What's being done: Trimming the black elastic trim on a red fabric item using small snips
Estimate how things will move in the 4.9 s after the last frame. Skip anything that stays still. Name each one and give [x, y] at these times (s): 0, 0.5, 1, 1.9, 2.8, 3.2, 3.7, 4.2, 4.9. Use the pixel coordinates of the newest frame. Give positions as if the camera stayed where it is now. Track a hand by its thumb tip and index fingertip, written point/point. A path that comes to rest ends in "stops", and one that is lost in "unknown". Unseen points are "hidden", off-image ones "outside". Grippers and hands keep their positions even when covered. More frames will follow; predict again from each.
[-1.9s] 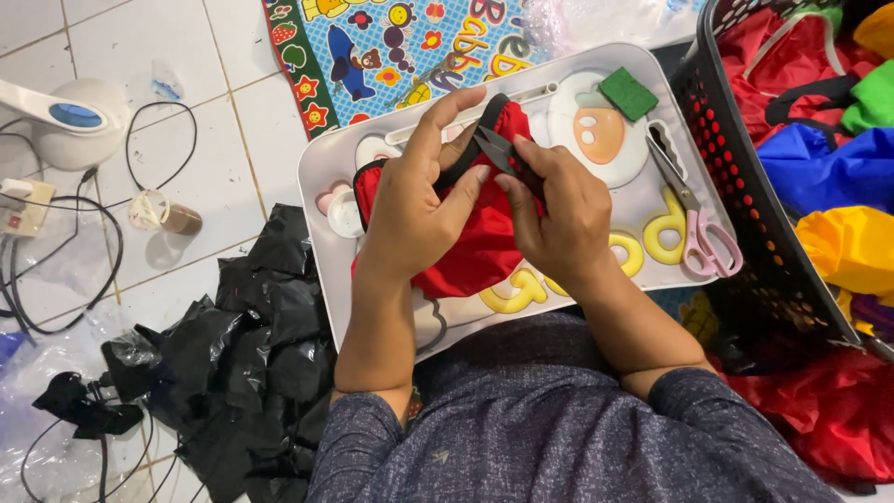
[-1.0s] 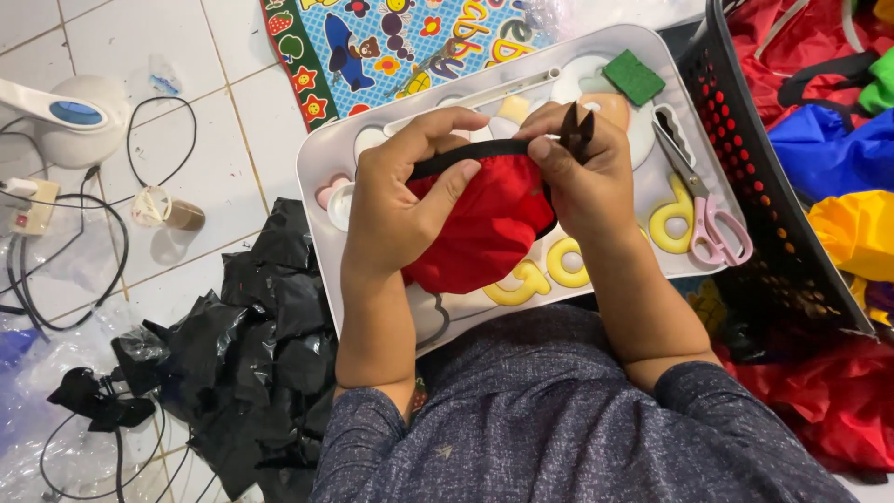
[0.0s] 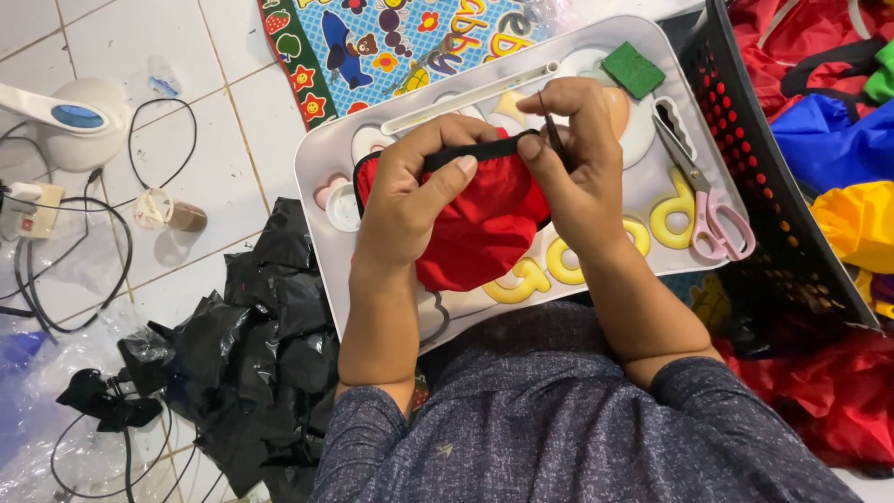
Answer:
small black thread snips: [555, 136] [505, 154] [520, 154] [566, 150] [564, 107] [509, 161] [586, 175] [590, 196] [587, 76]
left hand: [468, 167]/[480, 166] [462, 156]/[476, 161] [453, 156]/[463, 160] [404, 158]/[417, 143] [467, 180]/[477, 159] [469, 168]/[483, 151] [471, 160]/[475, 151] [472, 142]/[464, 165] [516, 186]/[518, 140]
right hand: [526, 141]/[531, 104] [502, 163]/[502, 131] [511, 163]/[511, 129] [533, 165]/[528, 154] [563, 137]/[538, 110] [504, 178]/[513, 130] [522, 148]/[551, 112] [534, 149]/[547, 148] [512, 100]/[519, 84]

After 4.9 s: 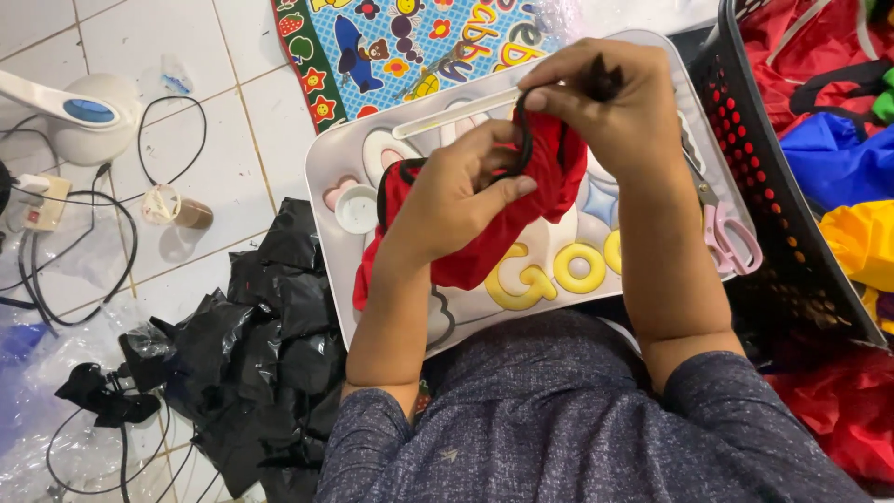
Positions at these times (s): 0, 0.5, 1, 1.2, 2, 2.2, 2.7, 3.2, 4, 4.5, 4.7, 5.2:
red fabric cover with black elastic trim: [496, 217] [493, 194] [487, 204] [489, 195] [494, 211] [494, 210] [489, 206] [378, 175] [497, 217] [501, 223] [499, 212] [484, 212]
small black thread snips: [603, 81] [600, 101] [522, 144] [585, 126] [618, 109] [616, 103] [595, 130] [752, 89] [627, 168] [607, 180] [625, 134] [543, 163]
left hand: [528, 189]/[532, 144] [497, 164]/[524, 126] [504, 179]/[534, 131] [483, 172]/[522, 144] [492, 182]/[483, 200] [484, 185]/[496, 180] [472, 186]/[486, 171] [272, 196]/[250, 126] [480, 202]/[496, 188] [526, 184]/[526, 178] [509, 162]/[525, 157] [481, 166]/[497, 151]
right hand: [527, 103]/[535, 87] [601, 114]/[606, 73] [520, 160]/[527, 126] [586, 150]/[584, 99] [586, 116]/[578, 120] [587, 115]/[580, 114] [578, 151]/[594, 89] [758, 112]/[772, 59] [557, 168]/[554, 150] [541, 167]/[544, 156] [592, 153]/[609, 103] [536, 183]/[553, 147]

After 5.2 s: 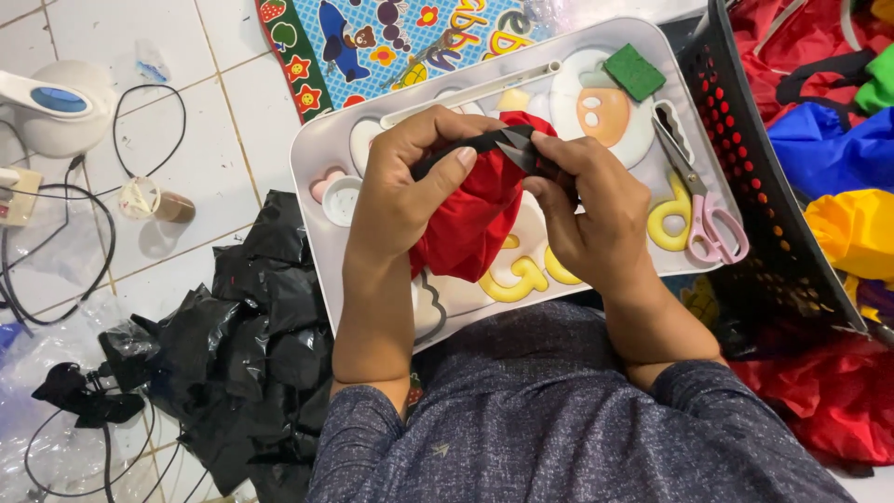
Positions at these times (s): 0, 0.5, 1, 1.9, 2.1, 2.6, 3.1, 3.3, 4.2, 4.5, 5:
small black thread snips: [531, 156] [572, 135] [578, 151] [567, 150] [572, 155] [571, 147] [521, 151] [521, 153] [564, 146] [560, 160] [580, 149]
left hand: [469, 159]/[485, 144] [454, 164]/[472, 145] [454, 156]/[476, 150] [503, 181]/[505, 177] [499, 187]/[474, 181] [497, 156]/[511, 149] [489, 143]/[506, 132] [489, 141]/[505, 129] [482, 167]/[502, 155] [453, 163]/[465, 144] [509, 187]/[506, 169]
right hand: [524, 177]/[541, 141] [565, 154]/[578, 119] [554, 155]/[565, 154] [532, 152]/[534, 141] [535, 157]/[542, 152] [537, 154]/[539, 135] [513, 162]/[525, 123] [511, 164]/[522, 126] [521, 165]/[519, 131] [523, 159]/[524, 155] [539, 163]/[534, 159]

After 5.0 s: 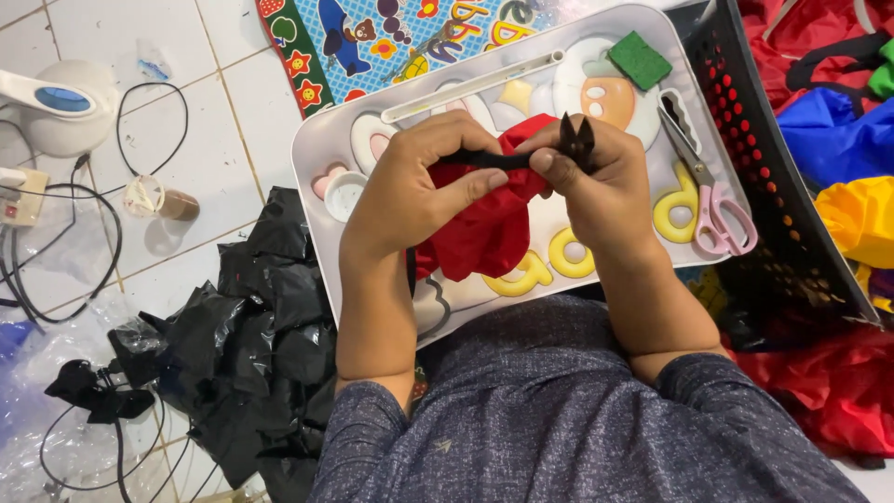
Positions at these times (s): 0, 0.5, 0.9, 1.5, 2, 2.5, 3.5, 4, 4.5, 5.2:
red fabric cover with black elastic trim: [478, 212] [469, 205] [471, 206] [477, 208] [478, 202] [465, 203] [452, 200] [479, 218] [483, 203] [487, 206]
small black thread snips: [577, 142] [559, 144] [520, 152] [502, 157] [546, 135] [538, 155] [573, 140] [588, 132] [589, 111] [513, 131]
left hand: [504, 183]/[500, 166] [478, 157]/[486, 139] [483, 158]/[491, 138] [475, 163]/[490, 140] [477, 149]/[491, 134] [450, 152]/[461, 136] [424, 146]/[429, 124] [489, 179]/[485, 159] [469, 150]/[478, 116] [487, 149]/[491, 98]
right hand: [535, 158]/[530, 153] [545, 160]/[542, 107] [514, 165]/[516, 125] [504, 174]/[510, 137] [563, 156]/[529, 131] [508, 153]/[520, 139] [547, 152]/[543, 148] [554, 140]/[550, 134] [587, 135]/[573, 84] [500, 154]/[525, 106]

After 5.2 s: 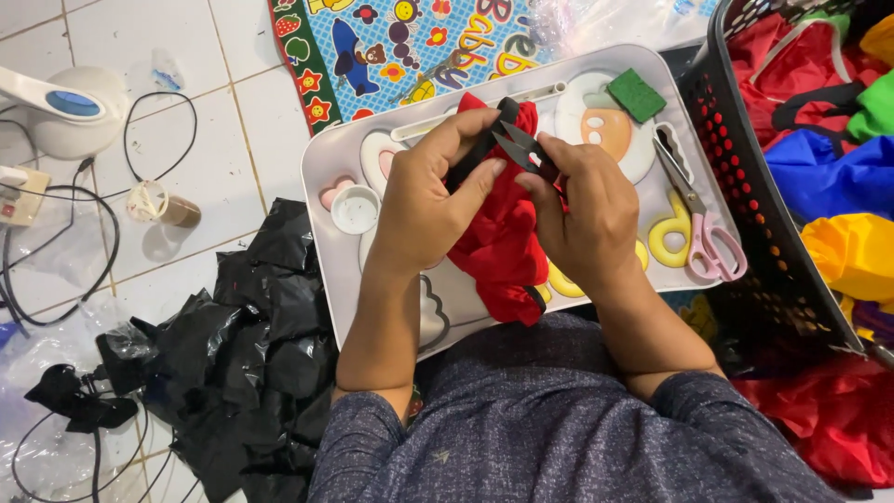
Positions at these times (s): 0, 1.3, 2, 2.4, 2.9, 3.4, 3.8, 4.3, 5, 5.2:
red fabric cover with black elastic trim: [500, 221] [495, 239] [520, 241] [500, 229] [502, 238] [509, 238] [498, 229] [494, 235] [500, 240] [501, 239]
small black thread snips: [528, 152] [559, 170] [572, 170] [578, 154] [579, 158] [578, 156] [566, 144] [516, 167] [579, 134] [570, 149]
left hand: [502, 168]/[508, 121] [464, 194]/[488, 170] [511, 191]/[505, 173] [486, 169]/[491, 159] [476, 177]/[474, 177] [507, 192]/[510, 184] [492, 170]/[501, 159] [491, 172]/[504, 152] [506, 189]/[507, 174] [501, 188]/[503, 180]
right hand: [515, 172]/[540, 130] [524, 186]/[521, 178] [533, 178]/[534, 165] [548, 165]/[544, 139] [545, 160]/[541, 161] [548, 150]/[541, 150] [562, 160]/[547, 114] [508, 181]/[518, 144] [579, 158]/[572, 116] [543, 179]/[552, 131]

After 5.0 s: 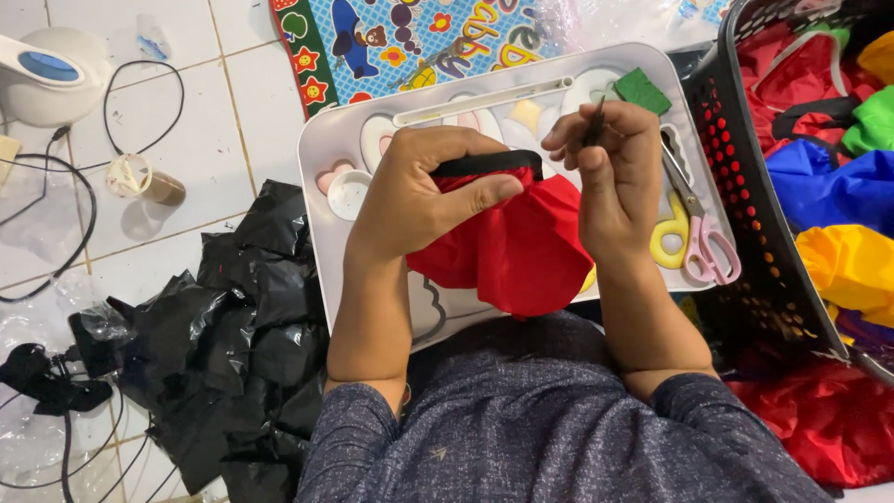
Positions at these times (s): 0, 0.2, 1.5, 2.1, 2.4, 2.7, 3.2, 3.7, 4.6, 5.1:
red fabric cover with black elastic trim: [508, 235] [508, 234] [491, 221] [486, 225] [484, 224] [486, 224] [486, 224] [483, 228] [486, 247] [484, 227]
small black thread snips: [592, 129] [581, 144] [598, 134] [530, 161] [532, 159] [537, 159] [563, 149] [562, 165] [600, 170] [584, 150]
left hand: [518, 182]/[518, 167] [513, 180]/[516, 173] [492, 158]/[491, 141] [488, 156]/[500, 142] [491, 156]/[501, 144] [493, 152]/[503, 140] [492, 152]/[503, 141] [466, 160]/[477, 148] [523, 185]/[530, 164] [504, 139]/[511, 136]
right hand: [592, 153]/[584, 110] [552, 173]/[562, 125] [571, 148]/[580, 100] [521, 172]/[530, 133] [527, 171]/[529, 137] [530, 169]/[539, 134] [550, 164]/[560, 125] [516, 168]/[530, 135] [566, 170]/[567, 151] [566, 163]/[573, 114]

